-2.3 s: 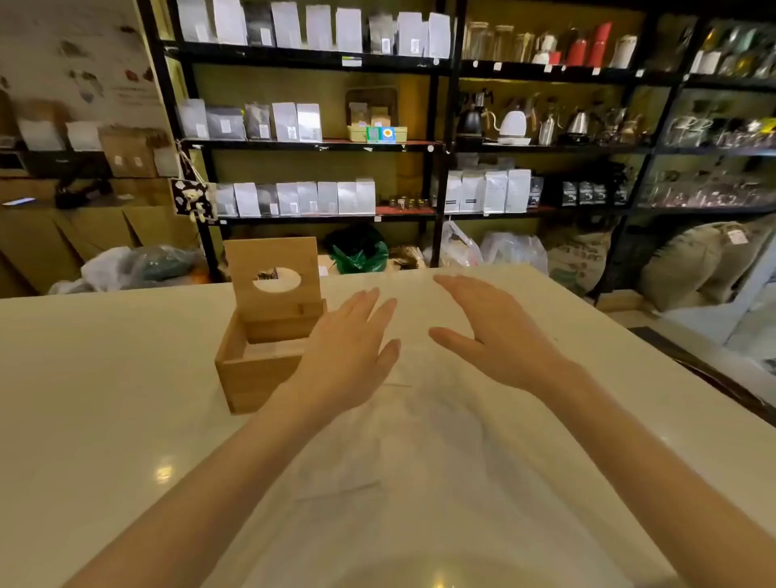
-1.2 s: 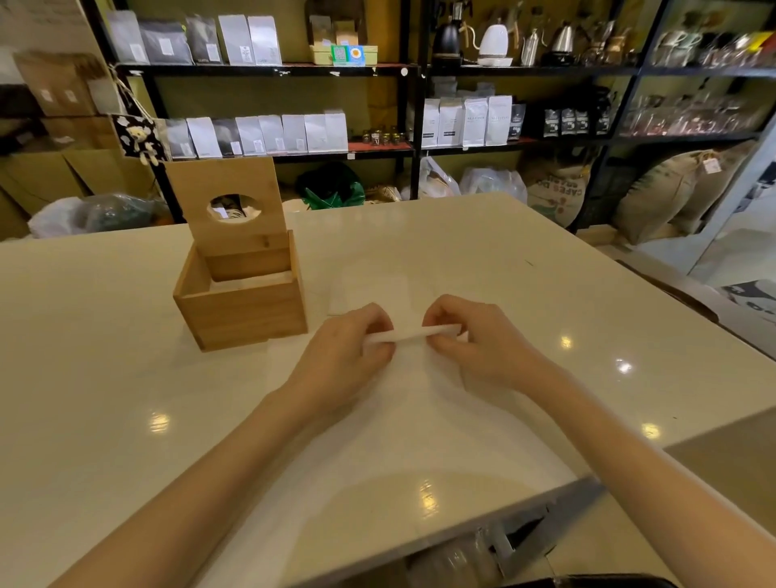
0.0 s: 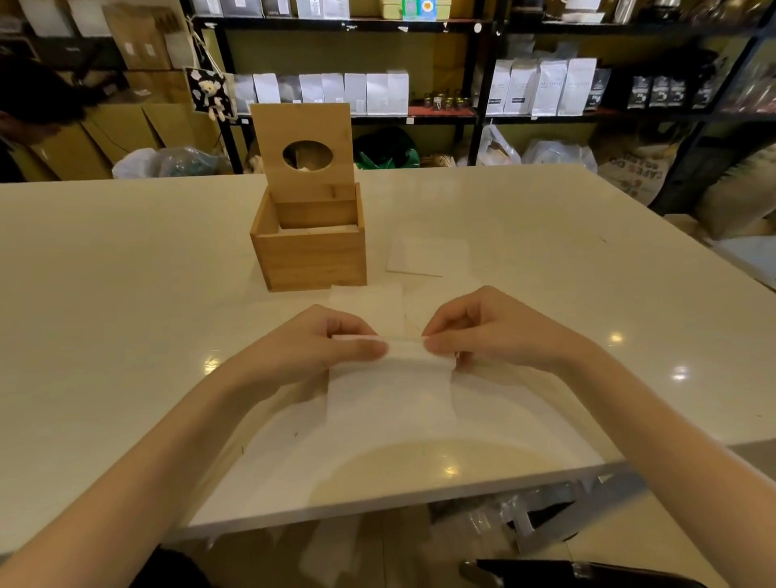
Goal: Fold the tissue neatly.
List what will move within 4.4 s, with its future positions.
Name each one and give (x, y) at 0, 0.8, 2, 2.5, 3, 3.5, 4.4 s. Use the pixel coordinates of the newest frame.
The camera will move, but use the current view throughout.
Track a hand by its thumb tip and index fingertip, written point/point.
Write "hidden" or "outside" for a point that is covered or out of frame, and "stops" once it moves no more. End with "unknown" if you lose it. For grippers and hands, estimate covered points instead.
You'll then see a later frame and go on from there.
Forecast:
white tissue: (390, 386) (394, 406) (396, 412) (396, 412) (396, 412) hidden hidden
white tissue: (366, 310) (366, 310) (365, 321) (384, 272) (397, 315) (409, 408) (395, 412)
left hand: (392, 346)/(396, 354) (363, 364)/(370, 365) (360, 292)/(354, 268) (381, 230)/(385, 227) (358, 268)/(370, 265) (369, 357)/(384, 355) (368, 364)/(372, 365)
right hand: (426, 344)/(424, 353) (420, 365)/(414, 356) (391, 276)/(387, 277) (387, 258)/(392, 238) (428, 265)/(431, 282) (433, 347)/(425, 352) (418, 356)/(428, 362)

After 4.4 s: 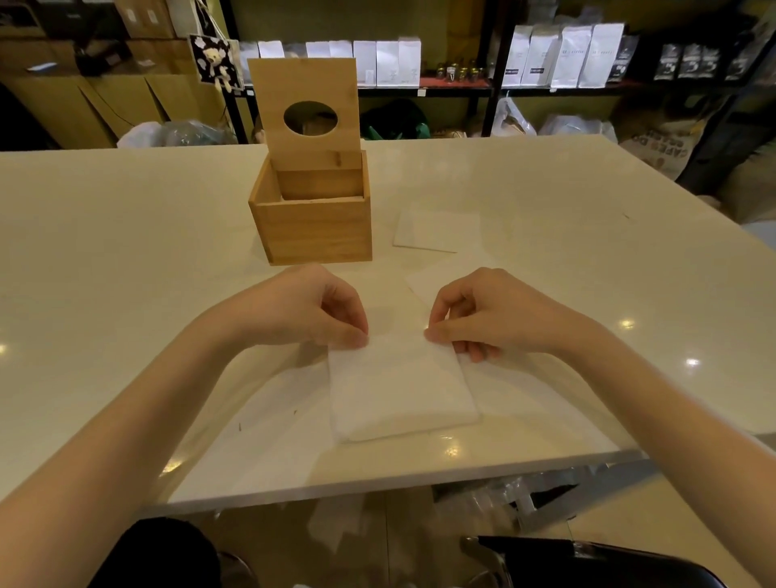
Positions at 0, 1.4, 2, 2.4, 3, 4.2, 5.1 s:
white tissue: (443, 279) (458, 289) (456, 254) (410, 339) (401, 379) (405, 404) (405, 404)
white tissue: (438, 230) (438, 230) (438, 230) (438, 230) (438, 230) (438, 230) (455, 223)
left hand: (373, 338)/(378, 339) (440, 274)/(430, 265) (425, 232)/(432, 209) (379, 309)/(400, 285) (369, 326)/(373, 333) (436, 220)/(440, 219) (433, 224)/(436, 230)
right hand: (426, 330)/(437, 337) (483, 261)/(487, 258) (480, 196)/(477, 200) (437, 290)/(434, 302) (419, 324)/(421, 343) (472, 219)/(472, 221) (477, 213)/(471, 226)

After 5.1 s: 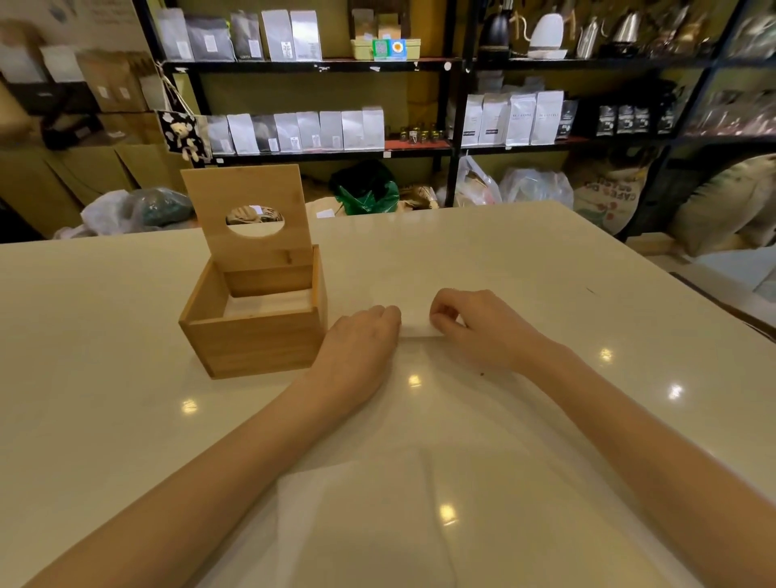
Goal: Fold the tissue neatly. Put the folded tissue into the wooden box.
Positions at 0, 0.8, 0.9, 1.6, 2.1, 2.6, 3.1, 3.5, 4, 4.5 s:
white tissue: (415, 320) (369, 502) (367, 525) (359, 524) (359, 523) (361, 521) (351, 486) (289, 388) (247, 288) (262, 296)
left hand: (391, 322)/(395, 326) (340, 442)/(355, 444) (330, 467)/(344, 471) (327, 465)/(318, 485) (327, 473)/(322, 438) (327, 478)/(333, 463) (316, 449)/(320, 449) (263, 365)/(265, 354) (224, 258)/(229, 249) (228, 260)/(239, 259)
right hand: (436, 310)/(432, 320) (388, 420)/(377, 440) (380, 436)/(370, 462) (377, 453)/(382, 462) (378, 466)/(374, 446) (390, 482)/(393, 470) (376, 438)/(356, 430) (316, 354)/(316, 361) (275, 246)/(268, 253) (285, 264)/(280, 260)

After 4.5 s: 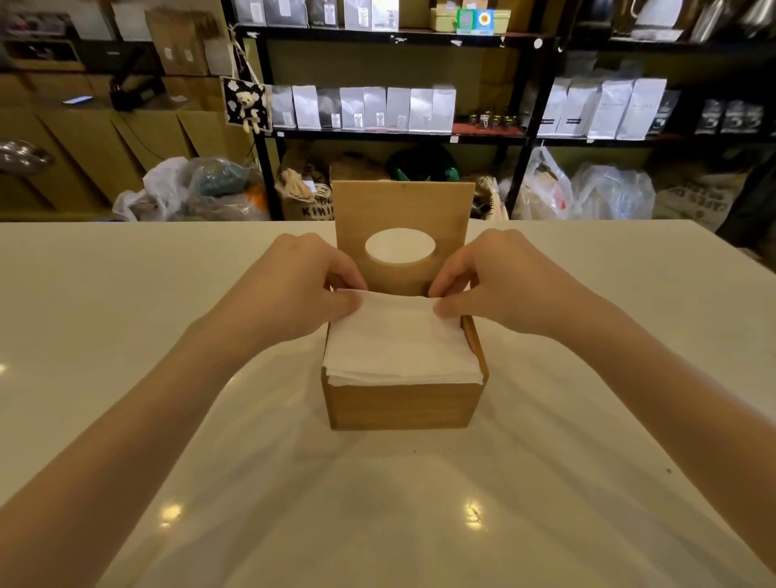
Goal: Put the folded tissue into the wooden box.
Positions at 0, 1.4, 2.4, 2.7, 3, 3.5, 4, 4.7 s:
white tissue: (400, 339) (401, 349) (406, 348) (401, 357) (400, 357) (400, 351) (407, 354) hidden
left hand: (366, 292)/(375, 291) (376, 303)/(374, 294) (428, 337)/(395, 365) (435, 319)/(377, 377) (428, 315)/(378, 378) (430, 264)/(383, 347) (412, 208)/(403, 305) outside
right hand: (431, 302)/(422, 297) (452, 294)/(426, 298) (426, 331)/(467, 370) (426, 342)/(465, 376) (419, 332)/(454, 375) (392, 287)/(428, 352) (429, 217)/(423, 301) outside/(630, 577)

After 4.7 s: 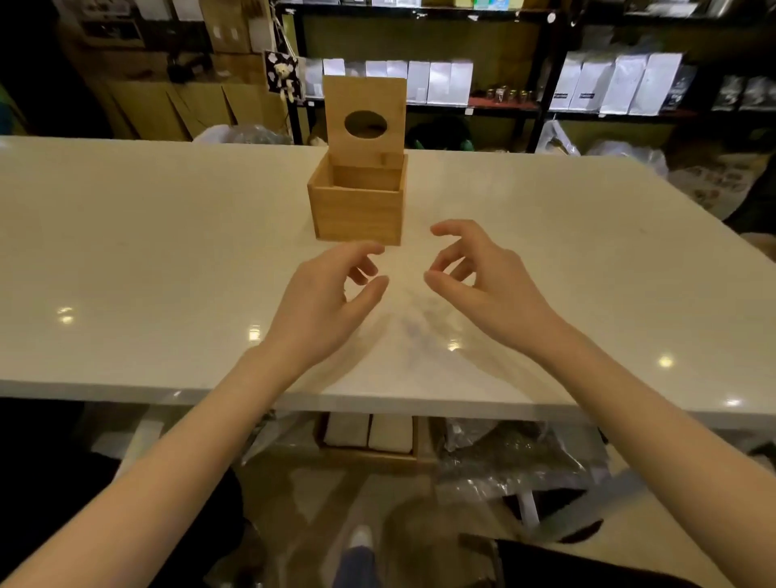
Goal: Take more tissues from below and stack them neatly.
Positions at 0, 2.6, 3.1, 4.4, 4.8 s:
stack of white tissues: (347, 429) (354, 429) (357, 436) (336, 308) (350, 278)
stack of white tissues: (390, 433) (390, 432) (397, 434) (459, 303) (434, 268)
left hand: (388, 271)/(389, 242) (354, 420)/(355, 397) (356, 422)/(363, 409) (357, 276)/(366, 276) (374, 260)/(379, 253)
right hand: (423, 266)/(426, 222) (396, 428)/(396, 403) (403, 423)/(401, 414) (449, 267)/(449, 278) (428, 250)/(436, 254)

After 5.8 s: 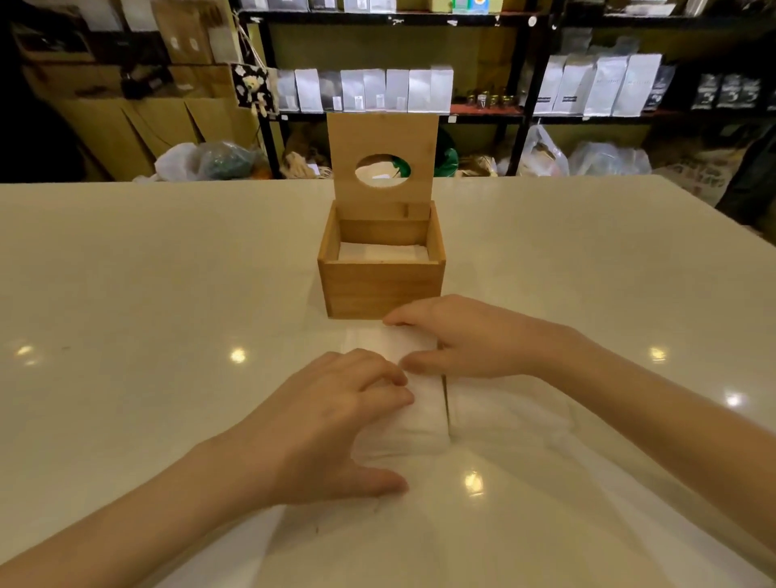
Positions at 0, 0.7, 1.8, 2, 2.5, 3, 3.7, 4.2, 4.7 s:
stack of white tissues: (398, 394) (394, 376) (521, 364) (529, 363) (516, 367) (522, 377) (508, 368) (510, 372) (502, 370)
stack of white tissues: (506, 398) (506, 398) (506, 398) (506, 398) (527, 436) (531, 443) (509, 426) (514, 427) (505, 424)
left hand: (414, 491)/(414, 409) (361, 424)/(388, 390) (535, 442)/(528, 404) (547, 371)/(529, 328) (492, 351)/(449, 382) (497, 403)/(466, 371) (456, 325)/(452, 329) (491, 338)/(456, 342) (473, 376)/(451, 349)
right hand: (393, 358)/(373, 314) (376, 351)/(396, 347) (485, 324)/(472, 326) (489, 275)/(467, 285) (488, 316)/(480, 326) (513, 358)/(504, 349) (530, 327)/(542, 355) (535, 344)/(515, 333) (533, 383)/(503, 349)

